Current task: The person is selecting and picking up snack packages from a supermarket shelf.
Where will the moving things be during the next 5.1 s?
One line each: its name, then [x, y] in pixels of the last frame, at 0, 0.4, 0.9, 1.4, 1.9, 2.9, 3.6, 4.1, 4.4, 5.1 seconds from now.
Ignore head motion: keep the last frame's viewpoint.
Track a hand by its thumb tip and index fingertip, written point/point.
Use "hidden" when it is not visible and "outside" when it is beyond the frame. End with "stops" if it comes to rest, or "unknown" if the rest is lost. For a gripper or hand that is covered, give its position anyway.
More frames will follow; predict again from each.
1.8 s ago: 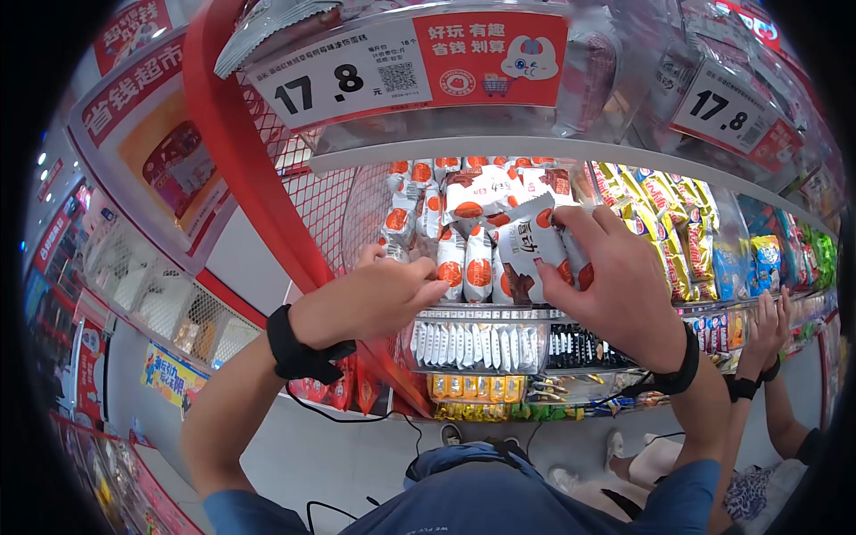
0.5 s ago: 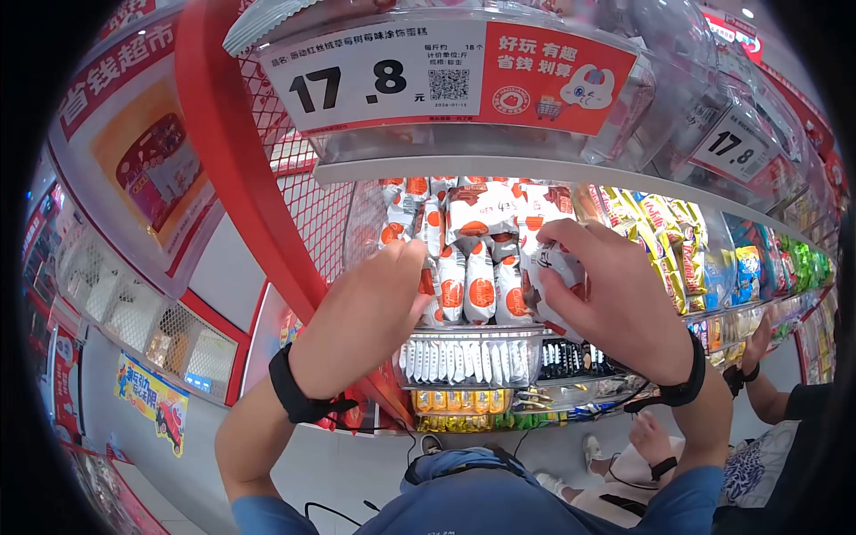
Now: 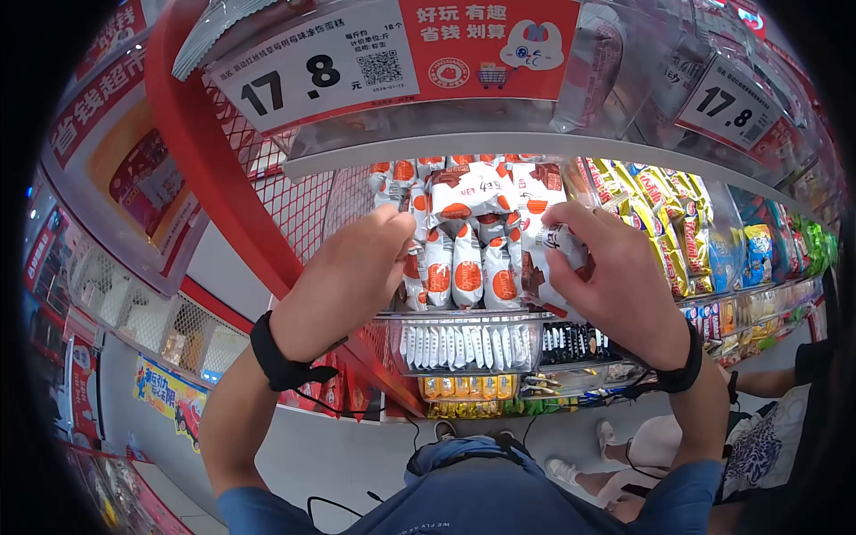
white and orange snack cake packet: [552, 261] [554, 259] [555, 254] [555, 257] [555, 255] [557, 257] [559, 254] [495, 266] [507, 264] [495, 269]
white and orange snack cake packet: [472, 190] [472, 190] [472, 190] [472, 190] [482, 193] [404, 255] stops
left hand: [401, 272]/[401, 236] [403, 294]/[411, 243] [386, 297]/[404, 290] [397, 299]/[404, 291] [455, 254]/[489, 191] [405, 294]/[397, 238] [401, 310]/[395, 259] [409, 306]/[396, 261] unknown
right hand: [554, 259]/[555, 228] [556, 257]/[557, 226] [556, 257]/[561, 230] [555, 261]/[559, 230] [546, 268]/[560, 234] [547, 276]/[555, 236] [550, 286]/[554, 241] [492, 261]/[499, 219] [484, 281]/[529, 205] [470, 307]/[502, 214]

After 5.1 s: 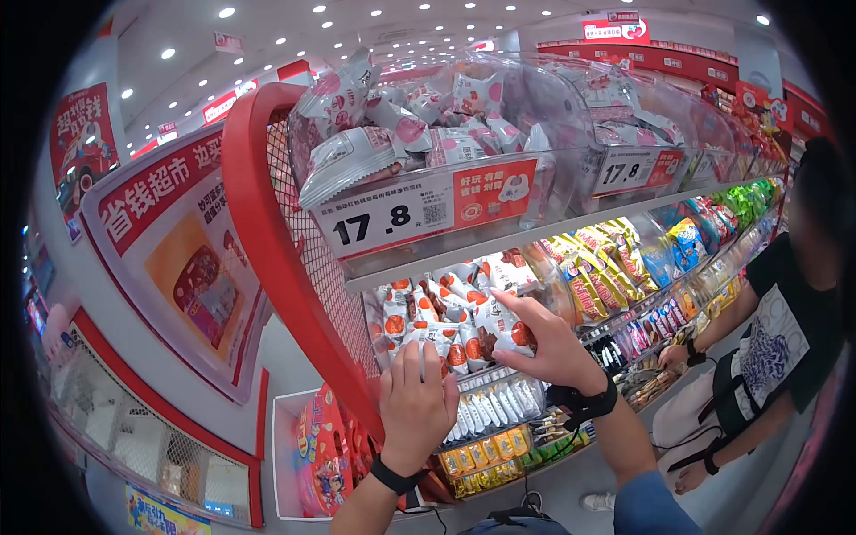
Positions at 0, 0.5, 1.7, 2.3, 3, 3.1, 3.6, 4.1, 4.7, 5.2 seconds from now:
white and orange snack cake packet: [504, 329] [505, 328] [502, 329] [508, 327] [491, 321] [458, 334] [430, 353] stops
white and orange snack cake packet: [428, 342] [430, 341] [420, 349] [399, 338] [408, 358] [407, 360] [394, 357] hidden hidden hidden
white and orange snack cake packet: [510, 272] [510, 272] [510, 272] [510, 272] [510, 272] [510, 272] [510, 272] [510, 272] [498, 274] [478, 309]
left hand: [447, 379]/[430, 346] [447, 378]/[430, 346] [410, 394]/[425, 362] [397, 373]/[402, 346] [401, 388]/[404, 388] [403, 389]/[405, 386] [405, 395]/[407, 384] [436, 394]/[430, 345] stops
right hand: [496, 360]/[497, 292] [497, 357]/[498, 291] [499, 352]/[498, 289] [502, 353]/[501, 295] [479, 345]/[489, 277] [445, 367]/[448, 294] [433, 399]/[424, 340] [492, 321]/[473, 285] [500, 295]/[503, 292] [499, 333]/[473, 309]

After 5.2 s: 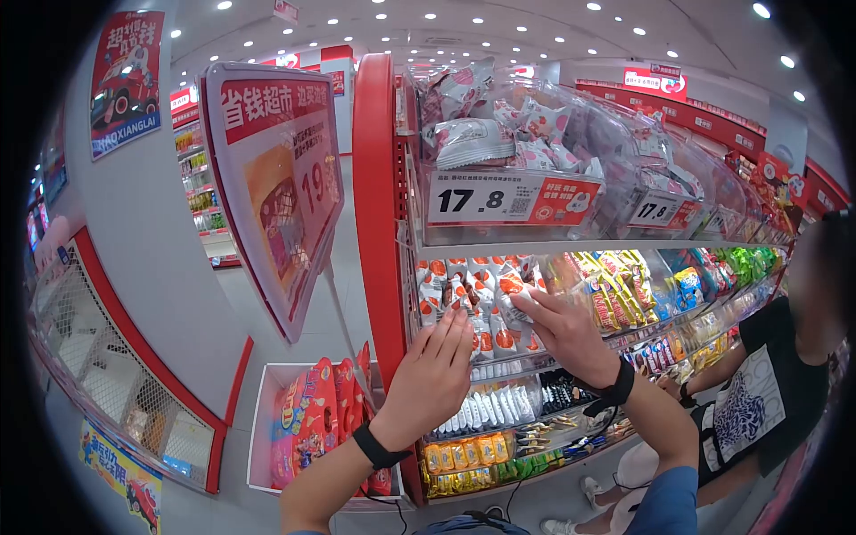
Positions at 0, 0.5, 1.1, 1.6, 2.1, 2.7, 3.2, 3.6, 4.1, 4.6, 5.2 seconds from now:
white and orange snack cake packet: [518, 301] [519, 324] [494, 320] [506, 320] [488, 328] [485, 324] [489, 326] [502, 328] stops
left hand: [463, 368]/[469, 325] [464, 372]/[469, 326] [464, 382]/[470, 333] [453, 391]/[465, 341] [448, 387]/[461, 340] [450, 385]/[466, 339] [438, 409]/[454, 382] [445, 429]/[457, 413] [467, 424]/[471, 417] [437, 460]/[439, 450] [359, 488]/[364, 482]
right hand: [532, 325]/[517, 298] [539, 304]/[528, 300] [499, 349]/[489, 305] [523, 319]/[513, 306] [495, 359]/[500, 315] [497, 358]/[496, 324] [512, 352]/[502, 329] [538, 358]/[537, 331] [621, 398]/[619, 391] [566, 404]/[561, 401] [547, 361]/[559, 327]

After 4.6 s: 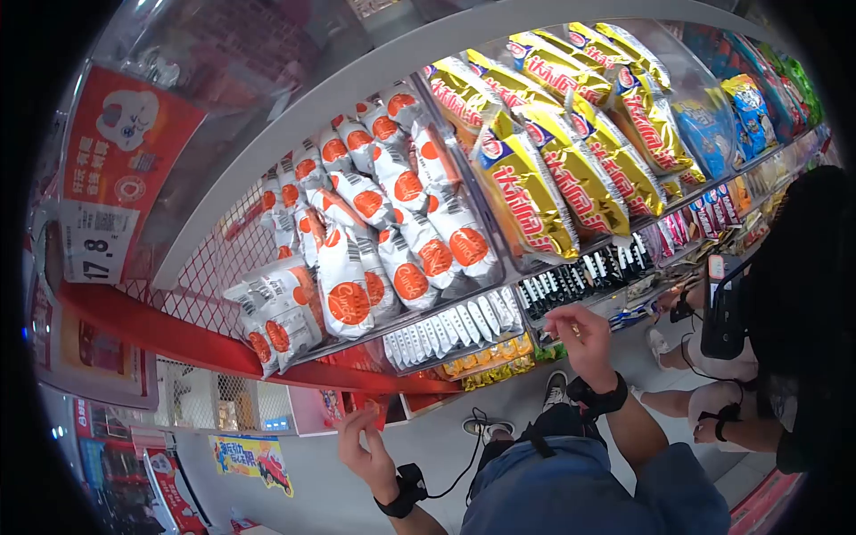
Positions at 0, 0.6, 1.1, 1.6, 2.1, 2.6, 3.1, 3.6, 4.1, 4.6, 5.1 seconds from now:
white and orange snack cake packet: [344, 285] [344, 285] [298, 297] [305, 301] stops
left hand: [370, 426]/[371, 415] [313, 458]/[317, 452] [315, 467]/[319, 463] [332, 466]/[336, 464] [300, 466]/[285, 455] [336, 335]/[307, 291] [337, 333]/[309, 292] [325, 327]/[323, 293] [335, 311]/[328, 295] [325, 446]/[321, 425] [343, 467]/[349, 456]
right hand: [557, 320]/[548, 317] [352, 387]/[326, 344] [287, 361]/[270, 322] [319, 374]/[286, 328] [384, 371]/[362, 329] [435, 366]/[402, 337] [434, 359]/[397, 316] [428, 359]/[400, 312] [435, 354]/[397, 316] [432, 354]/[400, 312] [464, 369]/[444, 353]

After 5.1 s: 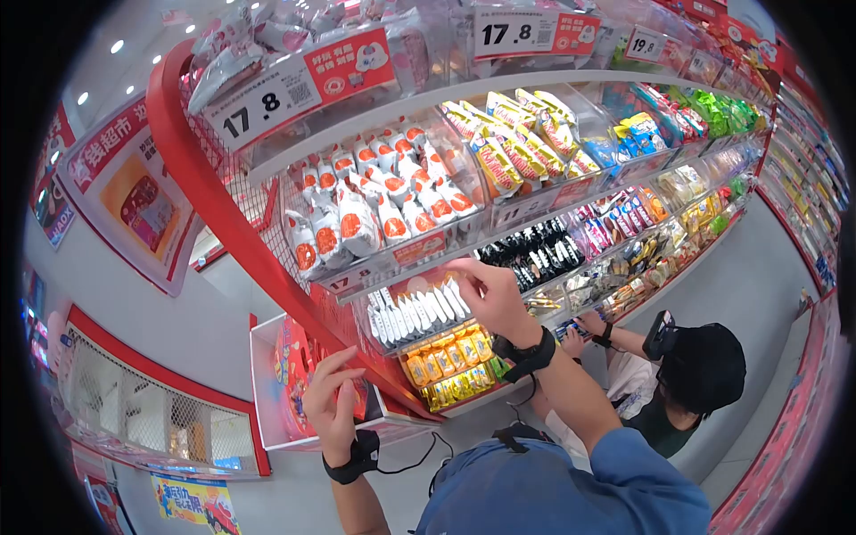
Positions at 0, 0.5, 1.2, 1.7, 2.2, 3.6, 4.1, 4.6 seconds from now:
left hand: [354, 384]/[361, 371] [365, 387]/[371, 380] [391, 378]/[397, 375] [412, 311]/[397, 293] [412, 315]/[395, 298] [412, 309]/[396, 301] stops
right hand: [460, 281]/[448, 265] [467, 309]/[462, 298] [430, 317]/[431, 288] stops

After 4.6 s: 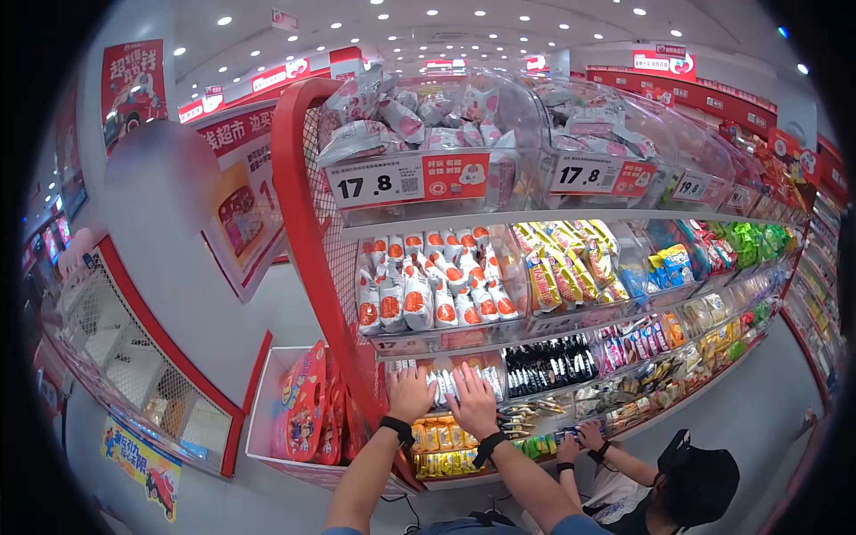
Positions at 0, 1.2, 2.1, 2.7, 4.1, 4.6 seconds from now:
large red cartoon snack bag: [306, 404] [306, 404] [306, 404] [297, 404] [283, 391] [289, 390]
large red cartoon snack bag: [330, 412] [330, 412] [330, 412] [330, 412] [311, 407] [313, 403]
left hand: [436, 383]/[423, 376] [334, 467]/[332, 461] [309, 475]/[306, 463] [319, 455]/[303, 440] [290, 432]/[295, 429] [301, 433]/[305, 425]
right hand: [448, 394]/[457, 369] [429, 434]/[424, 439] [444, 481]/[435, 482] [501, 478]/[490, 480] [328, 436]/[347, 422] [325, 437]/[333, 429]

